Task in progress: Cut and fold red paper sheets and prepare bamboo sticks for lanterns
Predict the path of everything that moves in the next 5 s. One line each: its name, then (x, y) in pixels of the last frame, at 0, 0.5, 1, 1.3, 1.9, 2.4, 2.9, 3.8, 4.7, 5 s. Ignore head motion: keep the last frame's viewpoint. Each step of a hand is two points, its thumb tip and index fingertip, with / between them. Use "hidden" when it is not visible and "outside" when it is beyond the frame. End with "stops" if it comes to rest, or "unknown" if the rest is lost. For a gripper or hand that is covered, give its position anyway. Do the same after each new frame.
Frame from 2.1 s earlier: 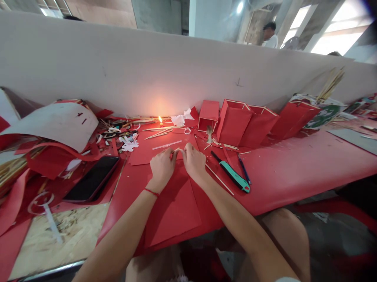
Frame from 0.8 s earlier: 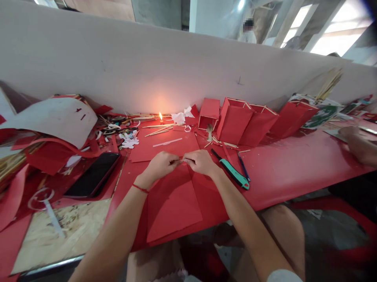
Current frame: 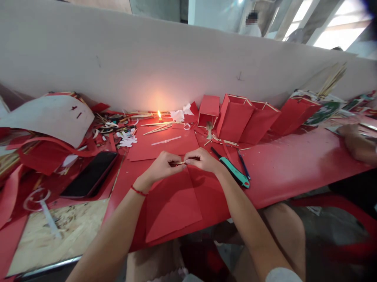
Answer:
green and black utility knife: (233, 170) (233, 170) (233, 170) (233, 170) (233, 170) (233, 170) (233, 170) (233, 170) (275, 228) (262, 234)
short bamboo stick: (181, 163) (181, 150) (179, 156) (181, 155) (180, 153) (180, 152) (179, 152) (173, 149) (225, 202) (224, 199)
short bamboo stick: hidden hidden (183, 147) (182, 154) (181, 153) (181, 152) (180, 152) (174, 150) (227, 204) (226, 203)
left hand: (187, 165)/(172, 170) (185, 153)/(185, 157) (181, 149)/(180, 147) (184, 150)/(182, 147) (183, 149)/(182, 147) (182, 150)/(181, 148) (182, 153)/(181, 151) (174, 143)/(174, 146) (226, 205)/(224, 211) (224, 202)/(225, 206)
right hand: (185, 162)/(185, 166) (184, 148)/(187, 151) (183, 150)/(185, 146) (179, 152)/(183, 149) (179, 151)/(184, 150) (178, 152)/(184, 152) (179, 153)/(185, 153) (196, 145)/(198, 143) (264, 226)/(252, 203) (252, 228)/(241, 208)

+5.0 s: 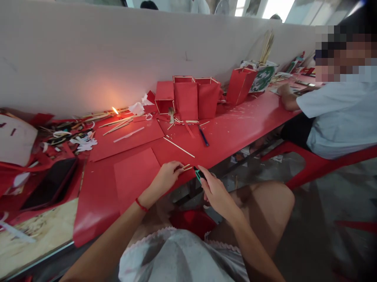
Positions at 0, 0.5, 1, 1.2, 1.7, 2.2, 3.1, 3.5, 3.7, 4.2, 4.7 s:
green and black utility knife: (200, 176) (210, 186) (210, 182) (210, 183) (196, 175) (192, 175) (192, 173) (193, 174) (193, 175) (203, 157) (192, 146)
short bamboo stick: (184, 167) (180, 168) (172, 169) (177, 169) (183, 167) (183, 167) hidden hidden hidden (181, 165) (171, 174)
short bamboo stick: (186, 169) (183, 170) (176, 170) (180, 172) (184, 167) (184, 167) hidden hidden hidden (182, 166) (173, 175)
left hand: (183, 168)/(186, 171) (180, 171)/(180, 175) (173, 172)/(173, 176) (175, 171)/(177, 176) (180, 167)/(185, 168) (181, 167)/(182, 170) (182, 166)/(182, 170) (181, 166)/(182, 170) (181, 166)/(182, 169) (179, 166)/(179, 172) (171, 174)/(171, 188)
right hand: (202, 178)/(196, 168) (207, 173)/(206, 175) (208, 183)/(211, 167) (207, 176)/(209, 164) (199, 184)/(194, 166) (196, 185)/(192, 167) (202, 187)/(191, 168) (202, 190)/(191, 169) (200, 186)/(189, 167) (204, 166)/(203, 152) (184, 146)/(183, 147)

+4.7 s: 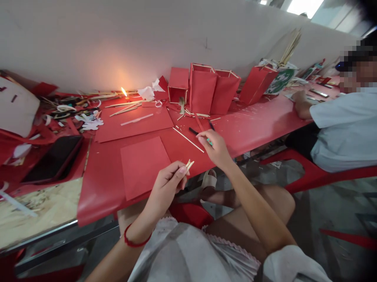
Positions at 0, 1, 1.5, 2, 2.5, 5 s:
short bamboo stick: (186, 165) (189, 174) (195, 176) (192, 178) (191, 179) (107, 143)
short bamboo stick: (188, 167) (187, 174) (192, 177) (190, 178) (190, 180) hidden
left hand: (188, 166)/(185, 180) (186, 173)/(181, 189) (189, 177)/(189, 188) (190, 178)/(189, 192) (189, 180)/(188, 193) (120, 139)/(117, 134)
right hand: (199, 138)/(196, 139) (205, 158)/(205, 162) (195, 170)/(193, 179) (190, 172)/(191, 181) (190, 171)/(191, 182) (134, 150)/(128, 148)

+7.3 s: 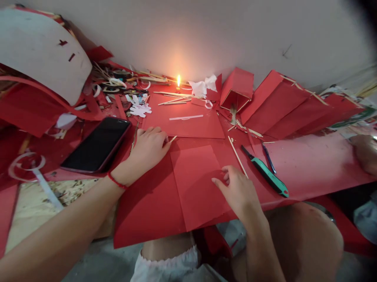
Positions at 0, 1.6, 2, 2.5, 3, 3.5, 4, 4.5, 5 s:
left hand: (170, 141)/(165, 146) (126, 137)/(103, 138) (126, 135)/(96, 136) (207, 199)/(205, 181) (201, 197)/(203, 186) (199, 195)/(203, 185) (196, 196)/(203, 188) (193, 180)/(195, 155) (192, 187)/(193, 157)
right hand: (217, 178)/(221, 171) (199, 145)/(199, 150) (198, 147)/(199, 150) (196, 148)/(197, 150) (196, 147)/(194, 151) (198, 147)/(193, 150) (198, 148)/(192, 151) (197, 147)/(193, 151) (212, 138)/(208, 139)

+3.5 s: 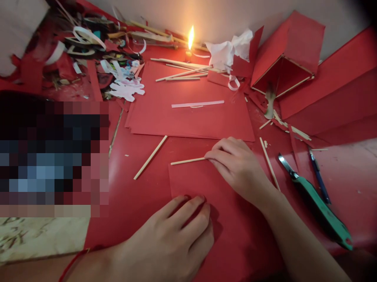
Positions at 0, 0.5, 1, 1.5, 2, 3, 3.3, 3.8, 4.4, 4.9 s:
green and black utility knife: (318, 204) (318, 204) (318, 204) (318, 204) (318, 204) (318, 204) (308, 192) (261, 203) (235, 201) (233, 203)
left hand: (210, 249)/(217, 224) (206, 250)/(216, 227) (201, 217)/(209, 177) (198, 218)/(204, 174) (198, 219)/(206, 174) (198, 215)/(207, 173) (199, 215)/(203, 173) (199, 214)/(205, 175) stops
right hand: (213, 156)/(204, 160) (212, 157)/(203, 161) (211, 156)/(203, 160) (238, 144)/(232, 146) (225, 152)/(221, 156) (293, 159)/(285, 153) (312, 215)/(323, 193) (279, 237)/(290, 203) (262, 244)/(243, 200) (264, 254)/(241, 208)

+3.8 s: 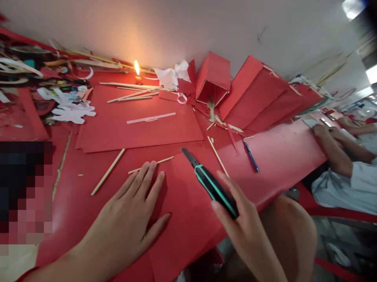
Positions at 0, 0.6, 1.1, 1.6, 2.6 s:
green and black utility knife: (211, 185) (195, 191) (194, 193) (198, 200) (208, 218)
right hand: (219, 201)/(220, 176) (210, 212)/(196, 186) (213, 219)/(195, 193) (215, 228)/(199, 195) (223, 248)/(211, 215)

